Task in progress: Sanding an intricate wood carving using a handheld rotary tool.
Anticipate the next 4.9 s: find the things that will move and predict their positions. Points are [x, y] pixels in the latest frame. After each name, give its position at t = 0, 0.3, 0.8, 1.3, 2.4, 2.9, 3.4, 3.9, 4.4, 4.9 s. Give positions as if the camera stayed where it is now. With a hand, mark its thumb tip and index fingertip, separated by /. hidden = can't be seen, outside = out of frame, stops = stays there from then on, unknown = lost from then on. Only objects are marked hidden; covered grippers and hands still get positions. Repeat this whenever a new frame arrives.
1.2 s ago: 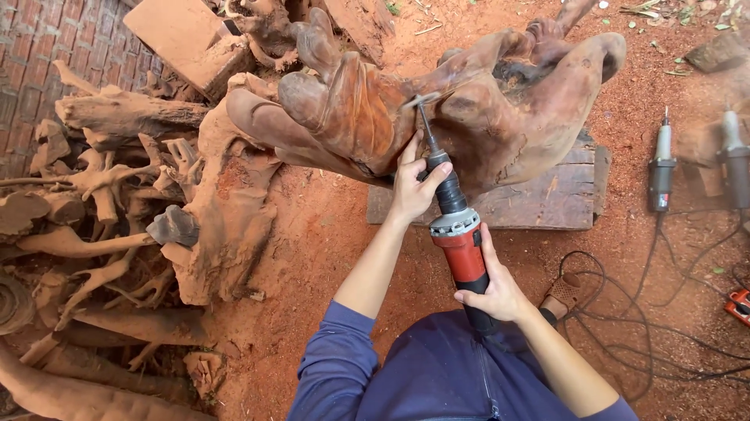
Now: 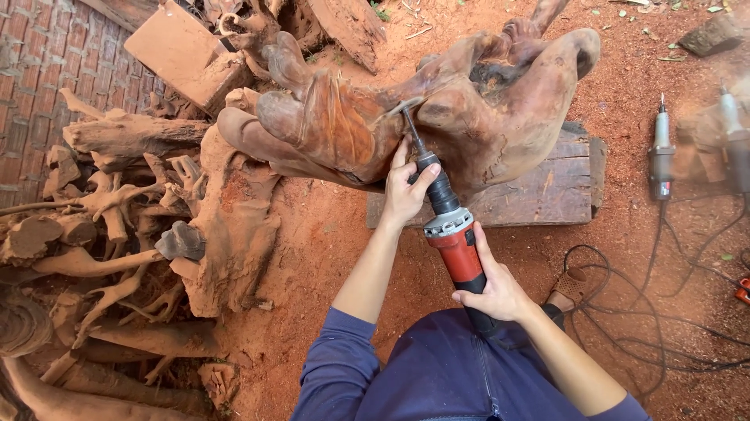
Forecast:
red and black rotary grinder: [456, 244] [459, 245] [443, 246] [510, 263] [318, 267] [313, 267] [332, 257] [330, 248] [352, 247] [511, 255]
left hand: [437, 168]/[435, 169] [439, 168]/[438, 170] [424, 170]/[428, 171] [426, 174]/[452, 181] [358, 182]/[374, 187] [346, 173]/[366, 174] [344, 164]/[368, 165] [352, 151]/[374, 151] [360, 149]/[379, 150] [489, 165]/[485, 152]
right hand: [458, 298]/[476, 226] [461, 302]/[479, 227] [446, 311]/[465, 231] [578, 266]/[543, 265] [291, 322]/[288, 301] [289, 333]/[284, 312] [317, 327]/[312, 299] [307, 317]/[302, 292] [349, 315]/[347, 286] [531, 328]/[553, 247]

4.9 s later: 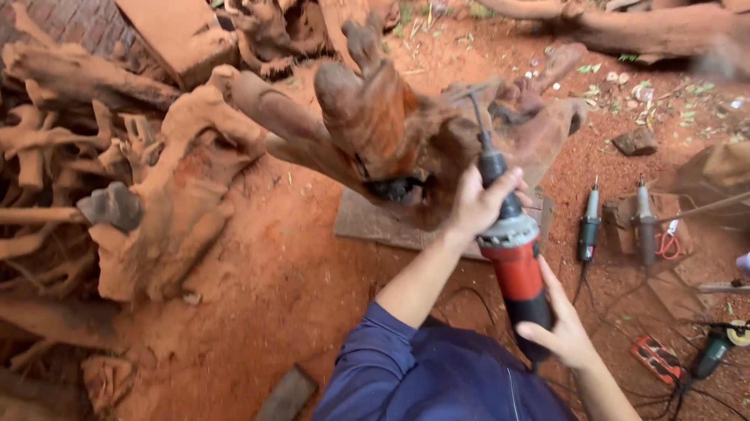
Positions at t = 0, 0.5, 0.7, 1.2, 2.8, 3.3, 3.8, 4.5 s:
red and black rotary grinder: [513, 257] [439, 252] [423, 247] [371, 241] [538, 101] [551, 55] [537, 109] [483, 217]
left hand: [518, 173]/[511, 164] [456, 171]/[438, 169] [442, 174]/[423, 176] [416, 176]/[400, 173] [445, 62]/[422, 63] [434, 44]/[434, 42] [444, 73]/[415, 75] [427, 142]/[405, 128]
right hand: [517, 327]/[541, 260] [440, 336]/[465, 250] [421, 343]/[455, 256] [329, 328]/[397, 256] unknown

